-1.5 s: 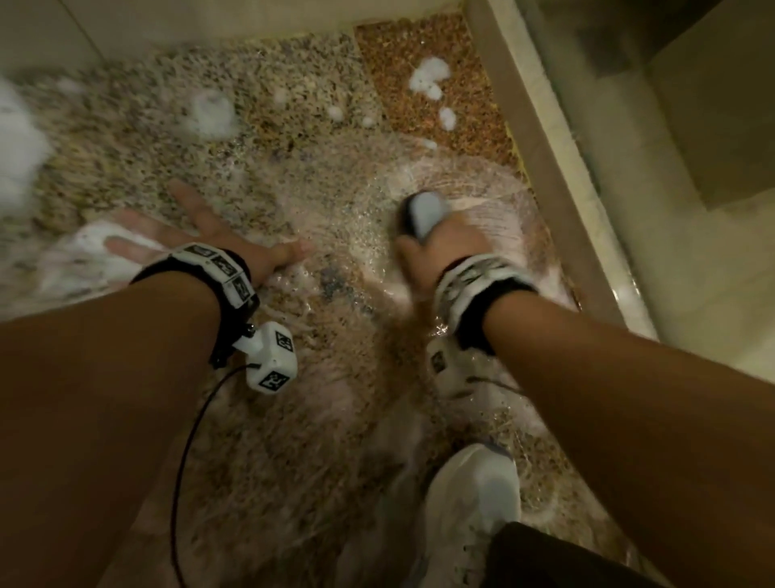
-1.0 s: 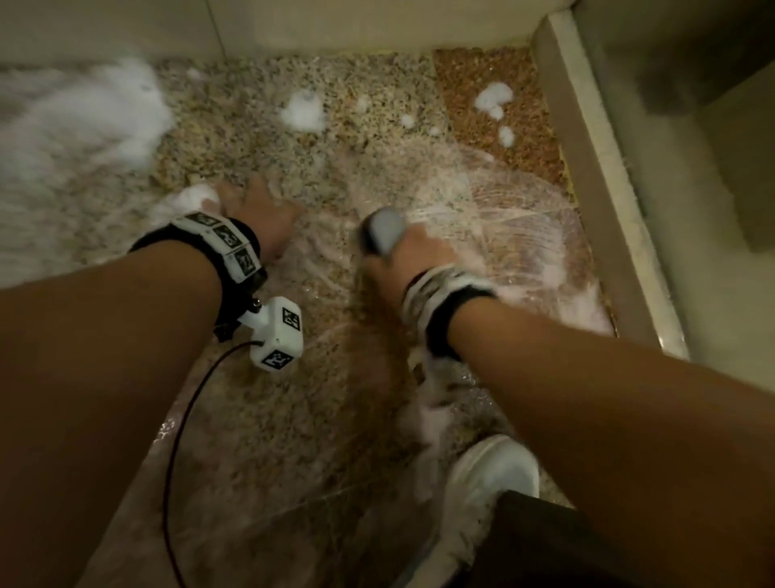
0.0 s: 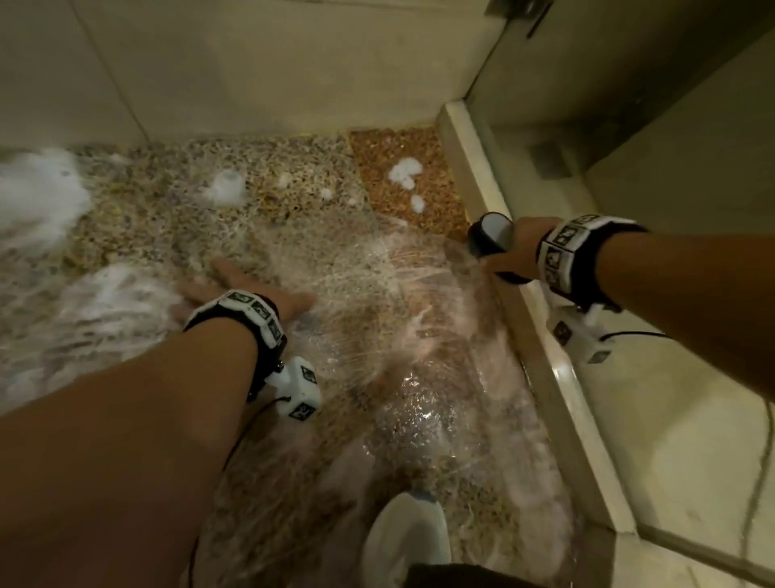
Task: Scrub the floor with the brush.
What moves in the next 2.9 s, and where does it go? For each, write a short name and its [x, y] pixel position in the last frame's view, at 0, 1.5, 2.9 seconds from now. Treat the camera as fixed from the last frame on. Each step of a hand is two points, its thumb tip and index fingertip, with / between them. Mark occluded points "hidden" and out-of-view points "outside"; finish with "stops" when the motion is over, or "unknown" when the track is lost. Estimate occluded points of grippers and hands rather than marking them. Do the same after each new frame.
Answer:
black and grey scrub brush: [494, 241] [439, 193] [366, 141]
left hand: [323, 295]/[216, 265] [359, 232]/[247, 214] [358, 227]/[246, 214]
right hand: [480, 260]/[521, 264] [418, 202]/[454, 197] [350, 155]/[377, 137]

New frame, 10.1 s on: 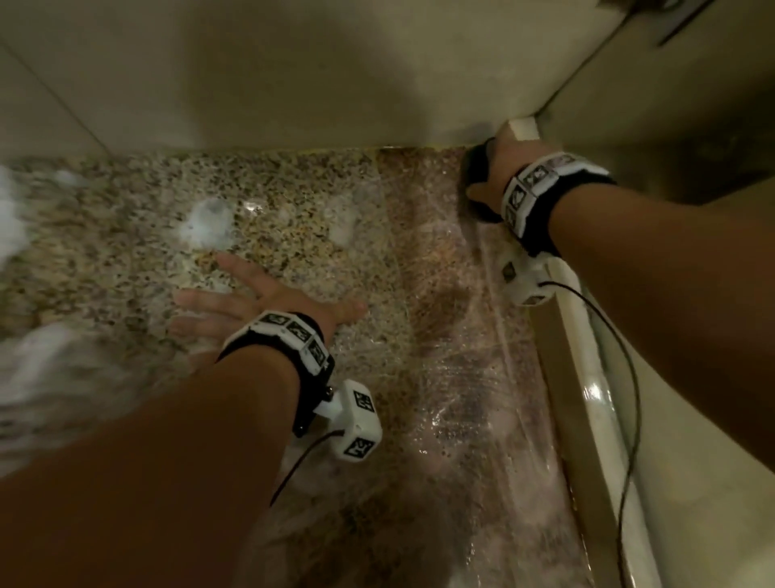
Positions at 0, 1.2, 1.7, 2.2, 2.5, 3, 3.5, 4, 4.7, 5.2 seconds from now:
black and grey scrub brush: [481, 179] [464, 173] [453, 158] [477, 162] [475, 163] [484, 170] [457, 201] [302, 217] [371, 192] [353, 169]
right hand: [477, 178]/[510, 146] [442, 177]/[470, 176] [432, 166]/[471, 144] [467, 178]/[501, 119] [480, 174]/[487, 144] [478, 181]/[490, 150] [452, 217]/[463, 169] [297, 234]/[295, 192] [350, 211]/[381, 180] [334, 188]/[372, 155]

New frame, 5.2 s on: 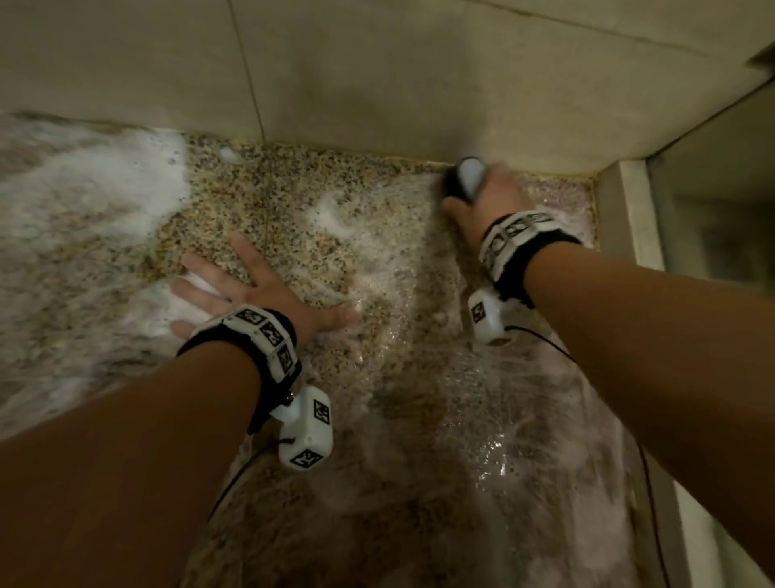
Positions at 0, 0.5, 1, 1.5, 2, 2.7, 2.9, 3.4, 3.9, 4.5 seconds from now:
black and grey scrub brush: [466, 184] [392, 201] [398, 194] [404, 236] [382, 193] [384, 165] [331, 155] [441, 173] [249, 183] [358, 210]
left hand: [367, 306]/[231, 234] [279, 333]/[136, 269] [259, 335]/[103, 279] [256, 336]/[103, 279] [257, 338]/[106, 280] [258, 334]/[92, 281] [260, 337]/[100, 282] [259, 336]/[94, 284] [171, 380]/[2, 335] [241, 343]/[85, 309]
right hand: [447, 198]/[484, 174] [381, 223]/[413, 195] [385, 213]/[413, 185] [392, 257]/[425, 224] [356, 212]/[376, 197] [359, 180]/[399, 160] [315, 174]/[339, 159] [416, 186]/[449, 172] [226, 217]/[261, 181] [344, 229]/[383, 197]

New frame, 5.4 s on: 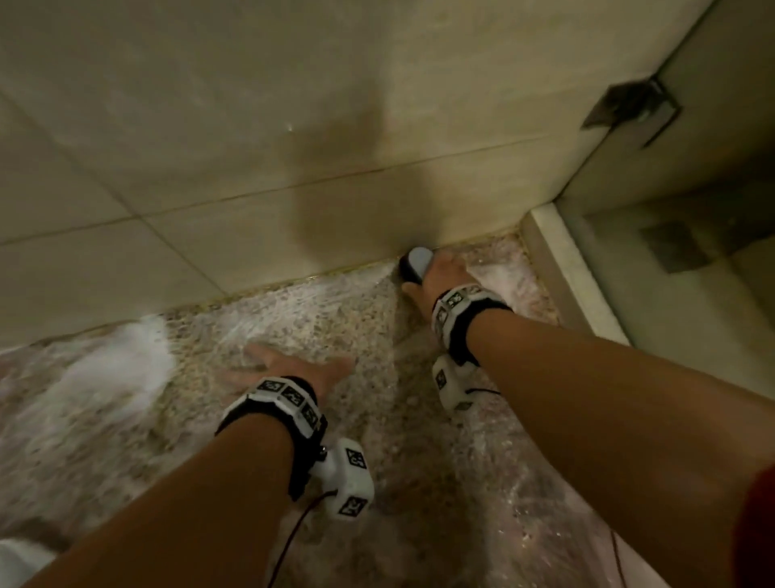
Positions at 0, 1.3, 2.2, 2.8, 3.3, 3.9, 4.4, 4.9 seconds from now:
black and grey scrub brush: [418, 268] [539, 293] [451, 254] [555, 334] [483, 328] [588, 397] [570, 363] [373, 394]
left hand: [355, 354]/[246, 345] [365, 370]/[248, 347] [364, 364]/[244, 346] [366, 376]/[252, 348] [365, 376]/[251, 349] [367, 393]/[266, 357] [381, 423]/[280, 376] [321, 435]/[203, 409]
right hand: [404, 282]/[443, 256] [510, 300]/[534, 299] [429, 265]/[462, 256] [531, 341]/[593, 330] [464, 340]/[502, 314] [562, 408]/[601, 407] [556, 361]/[554, 333] [369, 411]/[388, 366]

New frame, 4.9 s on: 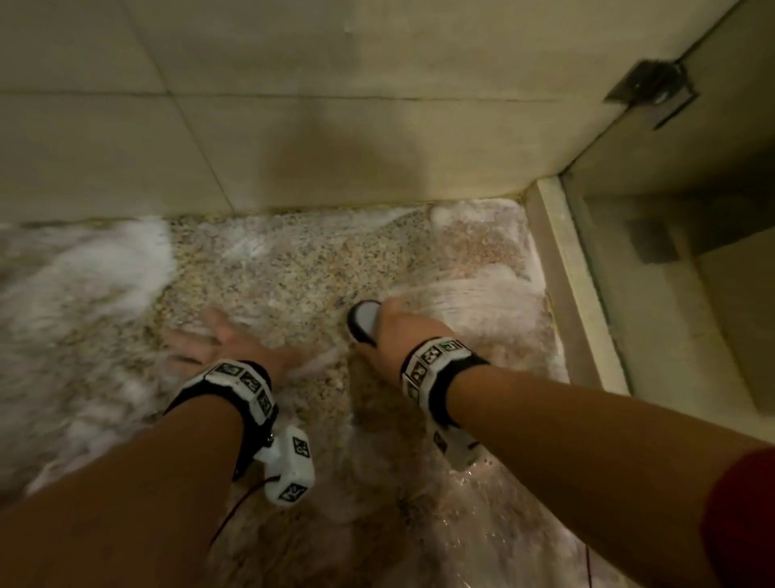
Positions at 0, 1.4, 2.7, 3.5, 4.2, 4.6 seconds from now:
black and grey scrub brush: [368, 324] [189, 303] [139, 241] [125, 226] [341, 215] [379, 213]
left hand: [317, 351]/[203, 312] [216, 375]/[70, 372] [121, 408]/outside [129, 408]/outside [147, 416]/[43, 424] unknown
right hand: [364, 337]/[384, 302] [185, 323]/[211, 270] [132, 267]/[161, 215] [118, 250]/[135, 240] [326, 230]/[343, 213] [358, 226]/[373, 212]

